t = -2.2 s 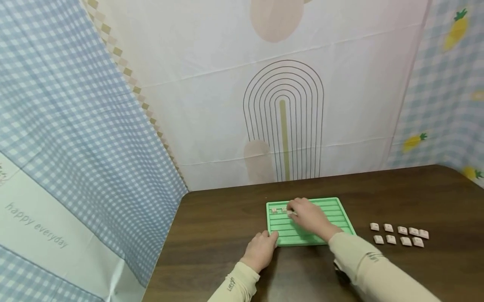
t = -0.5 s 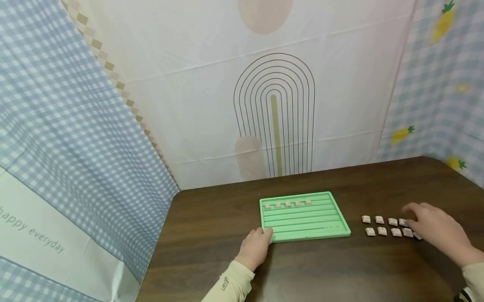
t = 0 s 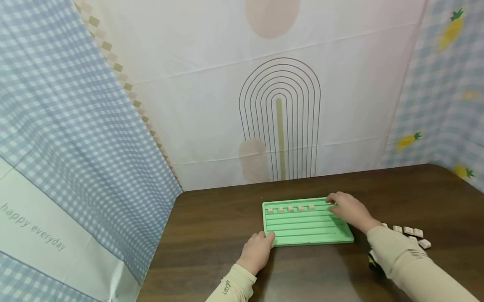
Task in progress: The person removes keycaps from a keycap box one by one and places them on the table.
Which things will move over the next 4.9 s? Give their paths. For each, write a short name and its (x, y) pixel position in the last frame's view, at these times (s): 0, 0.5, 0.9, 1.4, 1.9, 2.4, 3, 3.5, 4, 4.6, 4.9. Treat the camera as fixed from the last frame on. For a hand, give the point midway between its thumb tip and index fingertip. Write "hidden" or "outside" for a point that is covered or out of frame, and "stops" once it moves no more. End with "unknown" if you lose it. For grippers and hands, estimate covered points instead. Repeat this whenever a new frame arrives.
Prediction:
pale pink keycap: (312, 206) (311, 206) (310, 206) (322, 205) (369, 236) (373, 249) hidden hidden (376, 250) stops
pale pink keycap: (301, 208) (301, 208) (301, 208) (301, 208) (301, 208) (301, 208) (301, 208) (301, 208) (300, 208) (302, 208) (322, 218)
right hand: (328, 206) (310, 207) (310, 207) (321, 206) (365, 236) (371, 250) (347, 232) (303, 209) (299, 208) (303, 209) (323, 219)

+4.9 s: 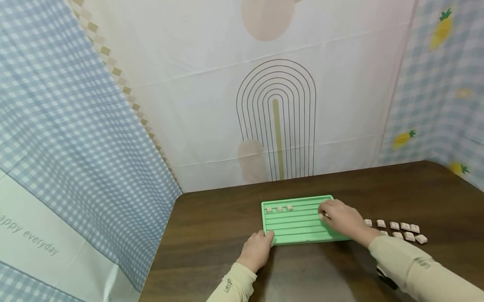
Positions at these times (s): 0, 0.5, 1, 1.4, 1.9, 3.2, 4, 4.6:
pale pink keycap: (321, 216) (368, 233) (384, 247) stops
pale pink keycap: (290, 207) (290, 207) (290, 207) (290, 207) (290, 207) (289, 207) (312, 205) (378, 229)
right hand: (321, 217) (366, 235) (383, 248) (383, 248) (354, 224) (289, 207) (312, 205) (376, 231)

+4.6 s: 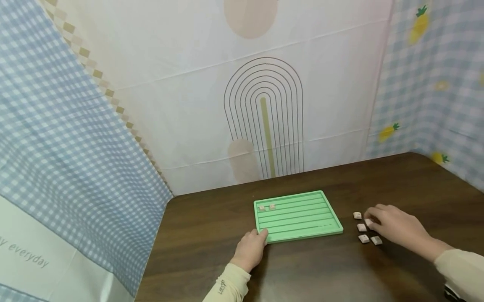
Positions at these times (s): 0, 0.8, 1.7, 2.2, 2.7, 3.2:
pale pink keycap: (368, 221) (386, 239) stops
right hand: (366, 223) (384, 239) (301, 209) (274, 206) (272, 207) unknown

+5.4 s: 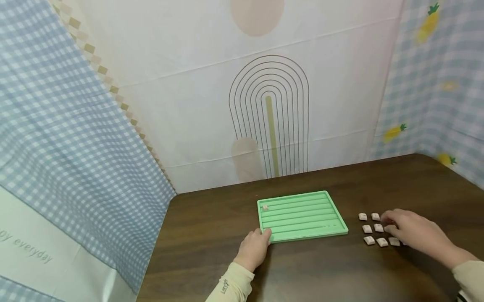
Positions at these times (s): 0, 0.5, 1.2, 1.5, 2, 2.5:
right hand: (381, 227) (309, 212) (266, 207) (266, 208) (270, 204) unknown

